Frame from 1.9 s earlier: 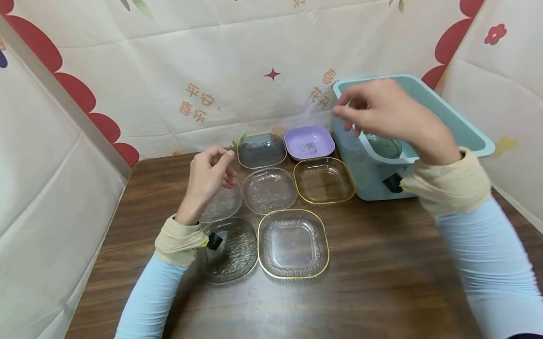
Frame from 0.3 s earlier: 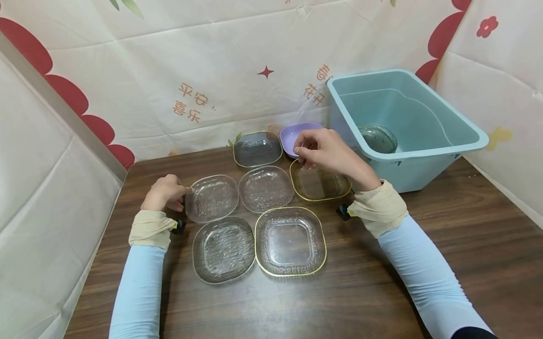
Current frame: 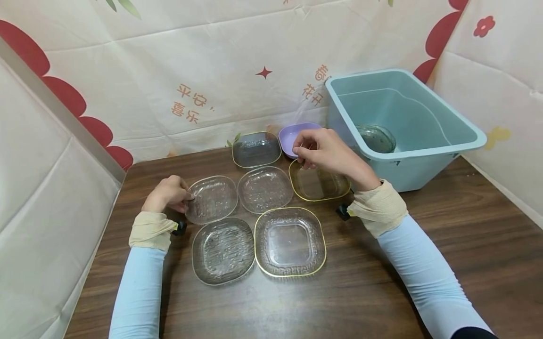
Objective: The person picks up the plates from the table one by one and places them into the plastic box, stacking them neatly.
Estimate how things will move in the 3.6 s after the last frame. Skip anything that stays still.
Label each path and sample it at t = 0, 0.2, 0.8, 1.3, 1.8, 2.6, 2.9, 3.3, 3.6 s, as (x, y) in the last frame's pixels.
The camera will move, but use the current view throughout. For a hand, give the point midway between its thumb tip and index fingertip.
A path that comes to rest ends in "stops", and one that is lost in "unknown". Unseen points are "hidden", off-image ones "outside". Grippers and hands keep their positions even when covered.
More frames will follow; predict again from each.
clear textured plate: (211, 199) (210, 196) (208, 177) (241, 173) (264, 178) (273, 164) (283, 155) (308, 123) hidden
left hand: (200, 196) (198, 190) (194, 167) (224, 162) (246, 167) (249, 158) (249, 162) (249, 165) unknown
right hand: (304, 152) (305, 152) (303, 153) (296, 145) (288, 160) (302, 147) (313, 136) (342, 105) unknown

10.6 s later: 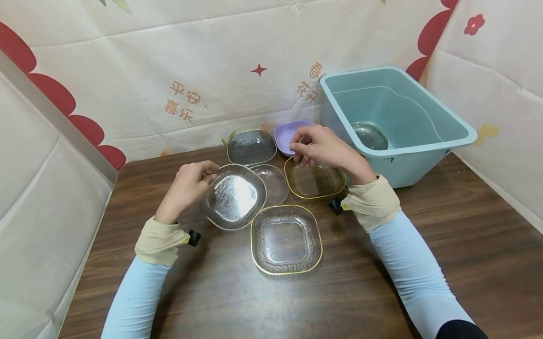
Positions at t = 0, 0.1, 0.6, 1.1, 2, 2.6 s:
smoky gray textured plate: (233, 196) (239, 191) (256, 174) (260, 167) (292, 132) (342, 76)
left hand: (225, 173) (227, 171) (236, 168) (242, 166) (245, 169) (246, 169)
right hand: (300, 149) (298, 151) (287, 160) (287, 157) (324, 120) (377, 65)

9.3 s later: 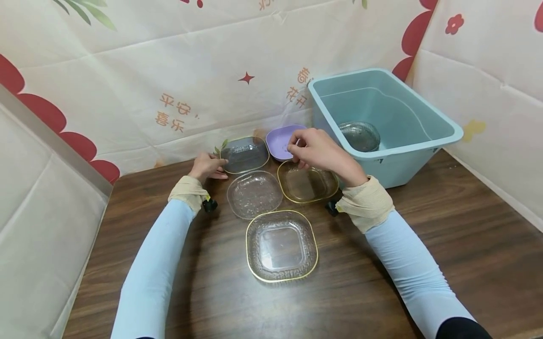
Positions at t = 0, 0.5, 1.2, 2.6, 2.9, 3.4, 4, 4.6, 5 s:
blue-gray gold-rimmed plate: (244, 155) (244, 155) (232, 150) (257, 174) (262, 175) (267, 173) (274, 158) (285, 141) (303, 129)
left hand: (235, 162) (230, 163) (222, 159) (240, 181) (244, 182) (249, 178) (245, 169) stops
right hand: (297, 150) (297, 152) (297, 151) (287, 155) (286, 163) (291, 156) (302, 140) (314, 121) (333, 108)

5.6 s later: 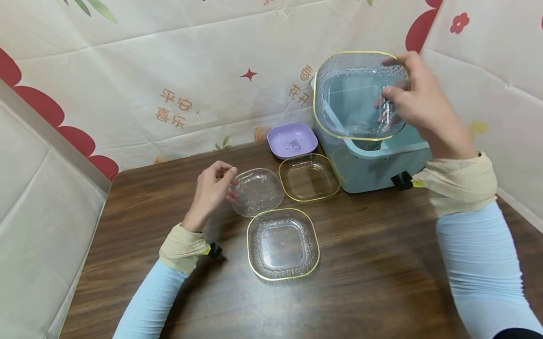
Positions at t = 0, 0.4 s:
blue-gray gold-rimmed plate: (361, 96) (376, 71)
right hand: (392, 76) (405, 57)

